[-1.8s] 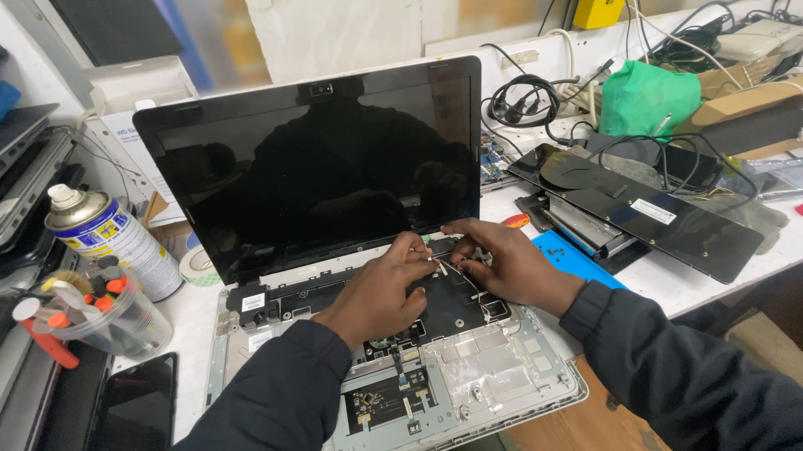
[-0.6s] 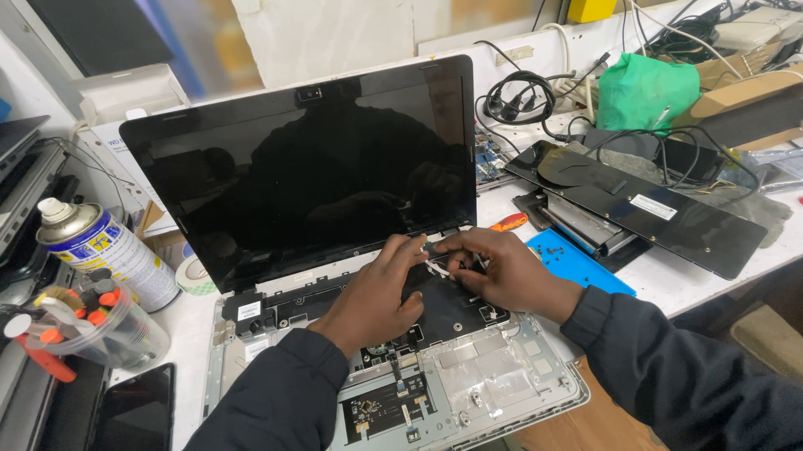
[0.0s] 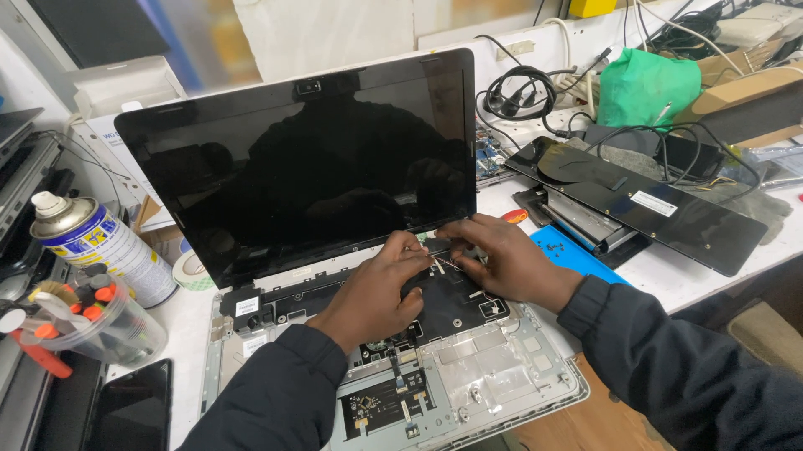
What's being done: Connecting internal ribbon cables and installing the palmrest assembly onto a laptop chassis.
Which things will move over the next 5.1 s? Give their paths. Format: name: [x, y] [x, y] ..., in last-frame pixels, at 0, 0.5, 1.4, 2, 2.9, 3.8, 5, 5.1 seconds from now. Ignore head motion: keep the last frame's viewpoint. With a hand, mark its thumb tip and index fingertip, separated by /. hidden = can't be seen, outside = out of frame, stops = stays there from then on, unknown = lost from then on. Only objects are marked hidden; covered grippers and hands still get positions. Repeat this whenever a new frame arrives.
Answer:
right hand: [458, 258]/[440, 233] [471, 254]/[454, 228] [454, 258]/[439, 242] [441, 262]/[436, 248] [457, 254]/[451, 254] [469, 262]/[456, 261] stops

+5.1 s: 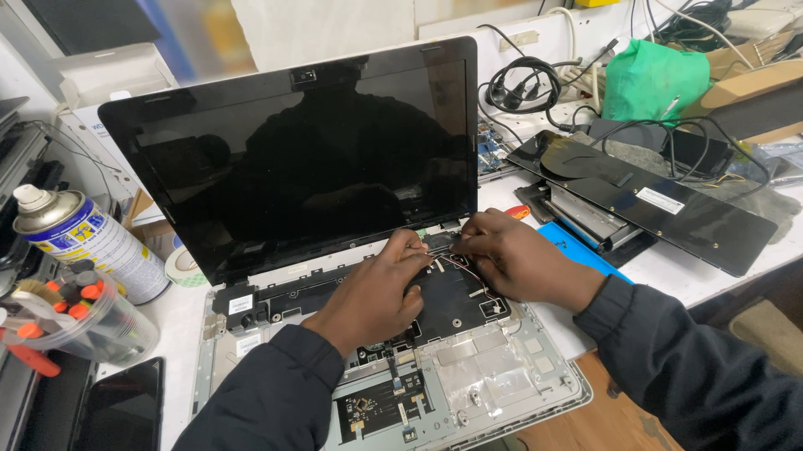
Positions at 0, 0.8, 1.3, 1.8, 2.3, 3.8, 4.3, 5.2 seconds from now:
silver laptop palmrest assembly: [389, 351] [389, 351] [389, 351] [389, 351] [389, 351] [389, 351] [376, 363] [379, 387]
left hand: [413, 289]/[428, 264] [413, 292]/[429, 264] [410, 286]/[424, 257] [414, 286]/[428, 267] [414, 284]/[429, 264] [360, 320]/[368, 255] outside/[196, 446] outside
right hand: [474, 258]/[459, 255] [482, 262]/[457, 259] [482, 265]/[457, 260] [474, 261]/[444, 259] [472, 262]/[440, 265] [526, 269]/[507, 228] [543, 368]/[540, 352] [593, 356]/[572, 301]

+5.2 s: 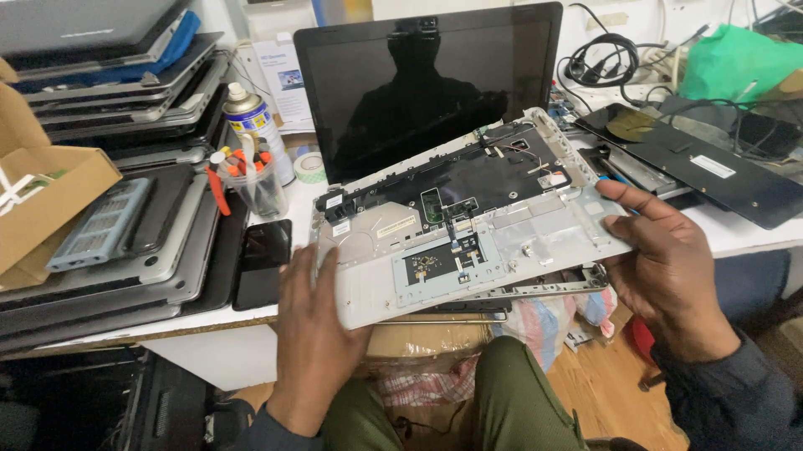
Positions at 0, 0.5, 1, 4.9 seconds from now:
silver laptop palmrest assembly: [452, 225] [514, 98] [378, 116] [442, 234]
left hand: [371, 324]/[334, 252] [314, 254]/[334, 205] [389, 230]/[385, 212] [350, 255]/[311, 212]
right hand: [607, 220]/[599, 186] [798, 47]/outside [562, 195]/[554, 181] [511, 215]/[504, 204]

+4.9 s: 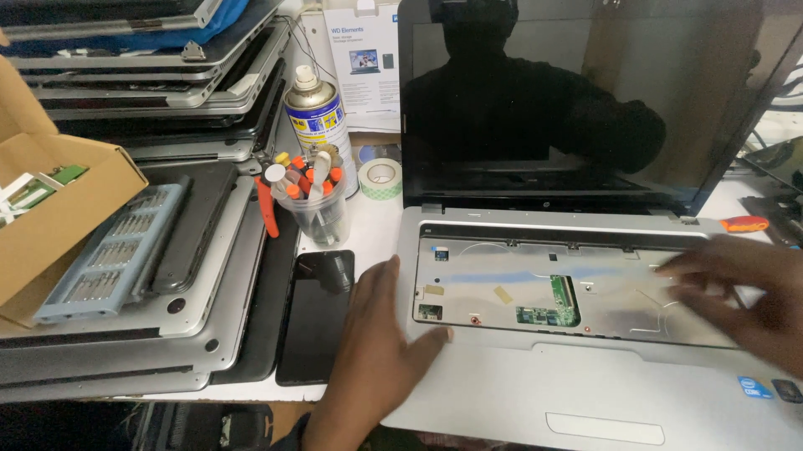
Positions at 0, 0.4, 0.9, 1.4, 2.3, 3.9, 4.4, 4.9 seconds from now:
silver laptop palmrest assembly: [596, 332] [578, 331] [592, 324] [597, 324] [573, 322] stops
left hand: [447, 334]/[395, 261] [397, 378]/[418, 313] [421, 373]/[417, 320] [427, 409]/[417, 351] [437, 395]/[419, 371] [439, 389]/[423, 371] unknown
right hand: [672, 296]/[658, 276] [505, 254]/[495, 224] unknown

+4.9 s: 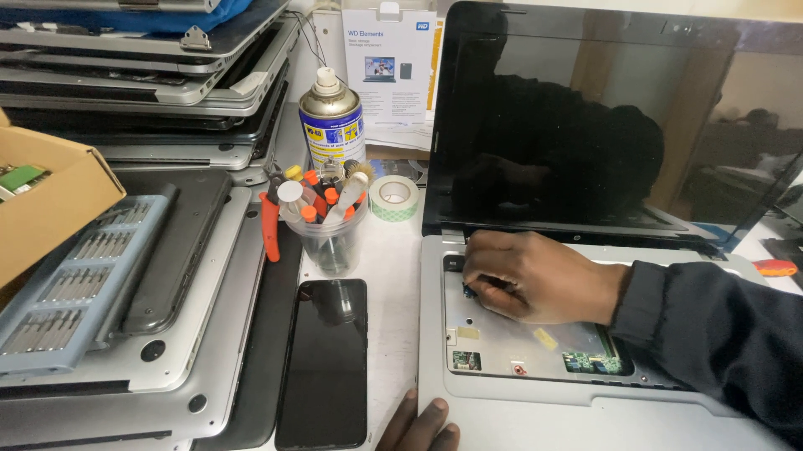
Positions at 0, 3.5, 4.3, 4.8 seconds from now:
silver laptop palmrest assembly: [627, 380] [627, 380] [627, 380] [643, 372]
right hand: [471, 289]/[466, 288] [492, 278]/[477, 281] [661, 387]/[586, 316] outside

